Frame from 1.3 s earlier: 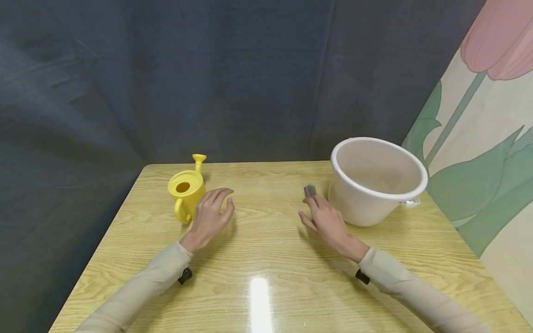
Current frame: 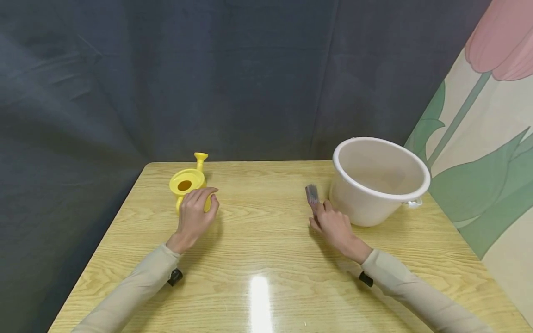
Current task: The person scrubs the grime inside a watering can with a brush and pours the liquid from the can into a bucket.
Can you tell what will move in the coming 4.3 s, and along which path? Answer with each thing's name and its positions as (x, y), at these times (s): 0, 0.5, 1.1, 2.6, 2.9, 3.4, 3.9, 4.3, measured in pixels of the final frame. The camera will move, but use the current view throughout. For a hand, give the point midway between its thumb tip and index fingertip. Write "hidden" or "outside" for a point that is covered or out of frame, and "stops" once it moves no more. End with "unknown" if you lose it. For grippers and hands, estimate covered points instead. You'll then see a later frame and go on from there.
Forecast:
left hand: (221, 193) (217, 192) (209, 193) (192, 195) (188, 196) stops
right hand: (321, 216) (324, 222) (327, 223) (326, 228) (325, 226) (324, 224) (323, 221) (323, 218)

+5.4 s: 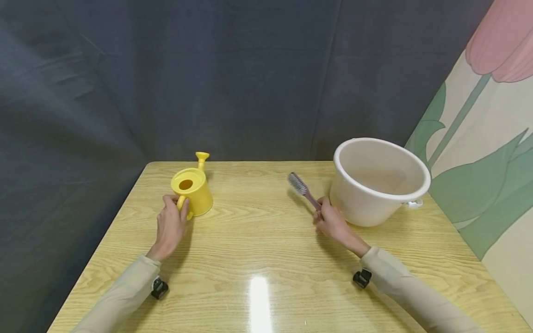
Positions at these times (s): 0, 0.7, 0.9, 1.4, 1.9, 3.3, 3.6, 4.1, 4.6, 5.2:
yellow watering can: (193, 192) (193, 192) (193, 192) (192, 192) (192, 192) (191, 188) (192, 187) (198, 186) (204, 186) (210, 185)
left hand: (188, 199) (189, 201) (188, 200) (188, 200) (187, 199) (184, 195) (186, 193) (192, 190) (197, 190) (203, 188)

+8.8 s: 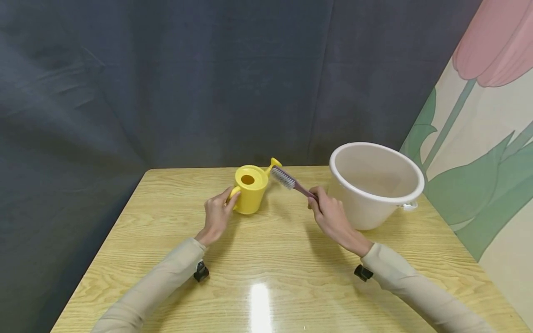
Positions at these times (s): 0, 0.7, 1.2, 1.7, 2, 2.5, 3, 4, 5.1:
yellow watering can: (250, 190) (256, 190) (259, 190) (263, 191) (265, 191) (265, 192) (265, 193) (267, 194) (270, 193)
purple-handled scrub brush: (295, 184) (294, 178) (293, 176) (293, 174) (293, 174) (292, 177) (291, 178) (288, 183) (285, 176)
left hand: (245, 193) (251, 193) (254, 194) (259, 192) (261, 193) (260, 195) (260, 195) (264, 196) (266, 196)
right hand: (314, 195) (315, 189) (314, 186) (314, 185) (314, 184) (313, 186) (312, 187) (308, 185) (302, 172)

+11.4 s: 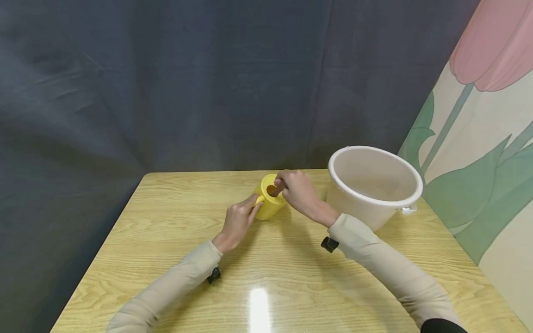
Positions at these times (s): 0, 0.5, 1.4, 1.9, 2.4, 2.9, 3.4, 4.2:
right hand: (283, 182) (281, 187) (283, 184) (279, 191) (279, 193) (282, 191) (283, 181) (280, 192)

